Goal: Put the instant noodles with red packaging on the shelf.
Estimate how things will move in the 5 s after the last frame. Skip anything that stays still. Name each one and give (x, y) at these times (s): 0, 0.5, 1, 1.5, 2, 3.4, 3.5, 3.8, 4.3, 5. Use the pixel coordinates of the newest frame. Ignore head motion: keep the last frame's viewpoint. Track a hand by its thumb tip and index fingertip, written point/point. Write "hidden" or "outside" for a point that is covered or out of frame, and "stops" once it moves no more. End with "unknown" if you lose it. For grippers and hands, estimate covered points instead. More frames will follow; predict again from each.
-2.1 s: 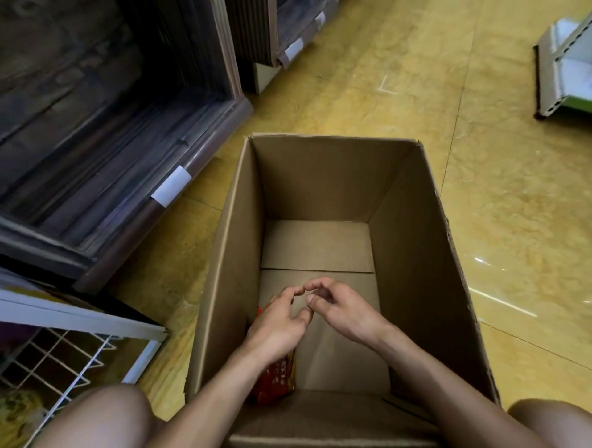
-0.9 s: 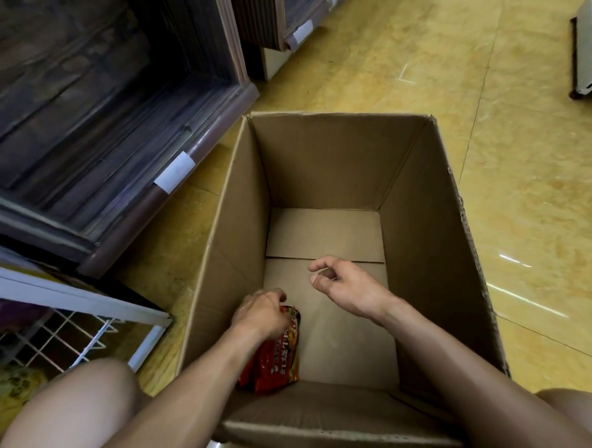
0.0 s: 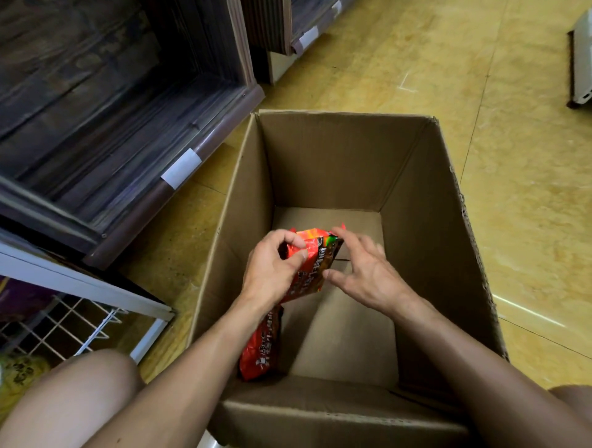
red instant noodle packet: (310, 263) (319, 268) (341, 248) (338, 247) (345, 248) (314, 274) (314, 276) (311, 283) (331, 259) (328, 254)
red instant noodle packet: (260, 342) (260, 342) (260, 342) (260, 342) (260, 344) (274, 229) (271, 229) (260, 232) (275, 207) hidden
left hand: (306, 252)/(303, 248) (315, 237)/(308, 223) (306, 261)/(300, 253) (291, 287)/(279, 279) (286, 311)/(274, 312) (303, 222)/(323, 230) (307, 221)/(328, 231) (309, 218)/(329, 227) (288, 206)/(285, 205) (319, 220)/(307, 196)
right hand: (324, 270)/(332, 224) (316, 265)/(331, 256) (337, 237)/(363, 229) (345, 226)/(357, 216) (361, 210)/(361, 213) (322, 241)/(315, 250) (319, 242)/(314, 252) (319, 237)/(310, 241) (361, 206)/(350, 217) (370, 214)/(358, 226)

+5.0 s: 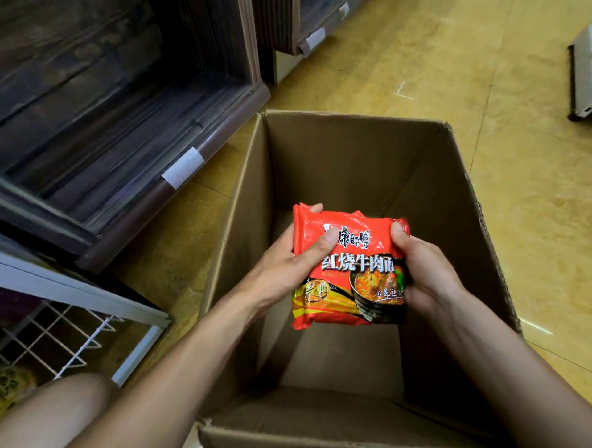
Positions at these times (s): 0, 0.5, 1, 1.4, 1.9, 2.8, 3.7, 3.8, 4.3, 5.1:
red instant noodle packet: (350, 269) (342, 263) (343, 267) (337, 283) (392, 439) hidden hidden hidden hidden hidden
left hand: (338, 231)/(322, 204) (313, 213)/(313, 222) (300, 218)/(311, 226) (289, 231)/(299, 238) (258, 263)/(285, 288) unknown
right hand: (386, 225)/(373, 236) (374, 216)/(361, 233) (374, 223)/(363, 236) (368, 230)/(358, 246) (470, 301)/(433, 331) unknown

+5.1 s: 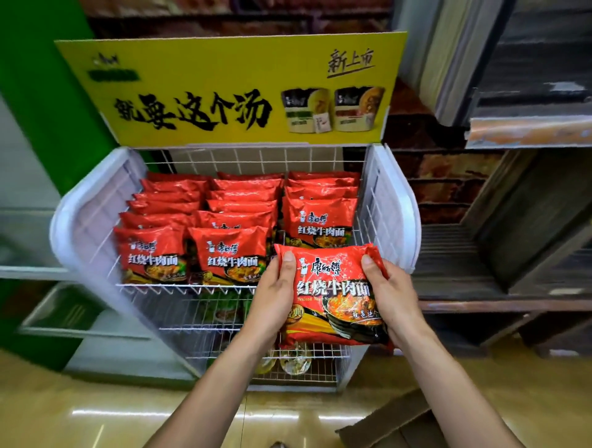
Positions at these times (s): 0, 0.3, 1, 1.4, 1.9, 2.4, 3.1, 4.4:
red instant noodle packet: (331, 295) (314, 273) (323, 245) (322, 239) (325, 257) stops
red instant noodle packet: hidden hidden hidden (318, 195) (318, 211) stops
left hand: (291, 245)/(288, 240) (279, 221)/(276, 223) (303, 208)/(293, 202) (308, 216)/(302, 201) (314, 239)/(294, 211) (323, 238)/(305, 226) (322, 237)/(291, 214) (313, 240)/(283, 220)
right hand: (361, 254)/(352, 265) (340, 234)/(332, 245) (344, 211)/(336, 218) (346, 212)/(338, 212) (345, 230)/(344, 222) (338, 227)/(347, 225) (338, 228)/(349, 223) (332, 234)/(346, 224)

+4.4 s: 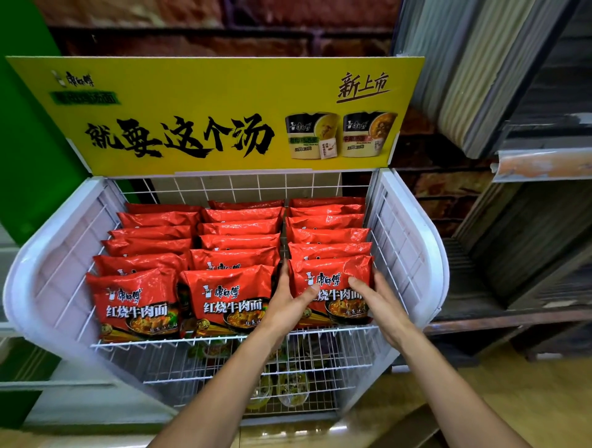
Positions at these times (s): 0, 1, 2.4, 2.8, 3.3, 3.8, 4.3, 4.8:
left hand: (327, 281)/(287, 255) (317, 284)/(283, 252) (240, 269)/(241, 265) (215, 244)/(211, 228) (221, 234)/(222, 229) (220, 232)/(216, 218) (223, 235)/(223, 220) (232, 244)/(231, 229)
right hand: (346, 273)/(356, 257) (345, 279)/(362, 245) (272, 244)/(272, 242) (276, 235)/(274, 225) (287, 237)/(281, 232) (272, 222)/(275, 208) (283, 222)/(281, 218) (301, 223)/(292, 218)

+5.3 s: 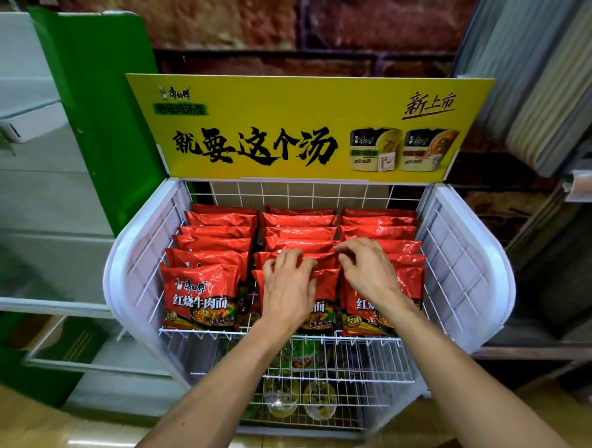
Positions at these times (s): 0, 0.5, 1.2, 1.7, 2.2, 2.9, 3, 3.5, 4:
left hand: (313, 279)/(314, 262) (301, 282)/(292, 267) (272, 244)/(277, 236) (265, 244)/(272, 241) (310, 269)/(312, 246) (372, 276)/(371, 250) (386, 281)/(385, 256) (516, 375)/(515, 347) outside
right hand: (342, 254)/(337, 245) (329, 272)/(327, 258) (330, 274)/(329, 263) (330, 275)/(327, 264) (338, 272)/(334, 257) (383, 283)/(385, 259) (395, 289)/(396, 263) (541, 397)/(536, 368) outside

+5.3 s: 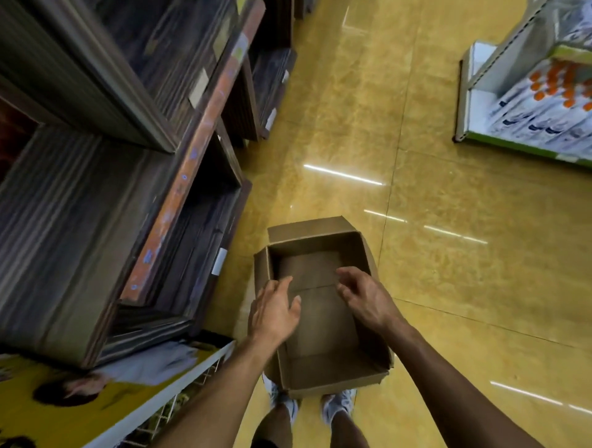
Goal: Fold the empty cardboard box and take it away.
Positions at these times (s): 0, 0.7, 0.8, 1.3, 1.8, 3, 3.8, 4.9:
brown cardboard box: (322, 305) (322, 305) (322, 305) (325, 304) (322, 304) (316, 309) (328, 320) (327, 344)
left hand: (299, 293)/(290, 270) (286, 266)/(277, 251) (285, 259)/(275, 245) (282, 241)/(267, 226) (271, 248)/(270, 240) (274, 321)/(265, 308) (299, 398)/(281, 390) (306, 408)/(295, 392)
right hand: (337, 284)/(336, 266) (313, 271)/(309, 265) (311, 269)/(306, 264) (307, 266)/(301, 261) (311, 268)/(306, 263) (313, 318)/(309, 315) (348, 385)/(345, 386) (338, 415)/(333, 406)

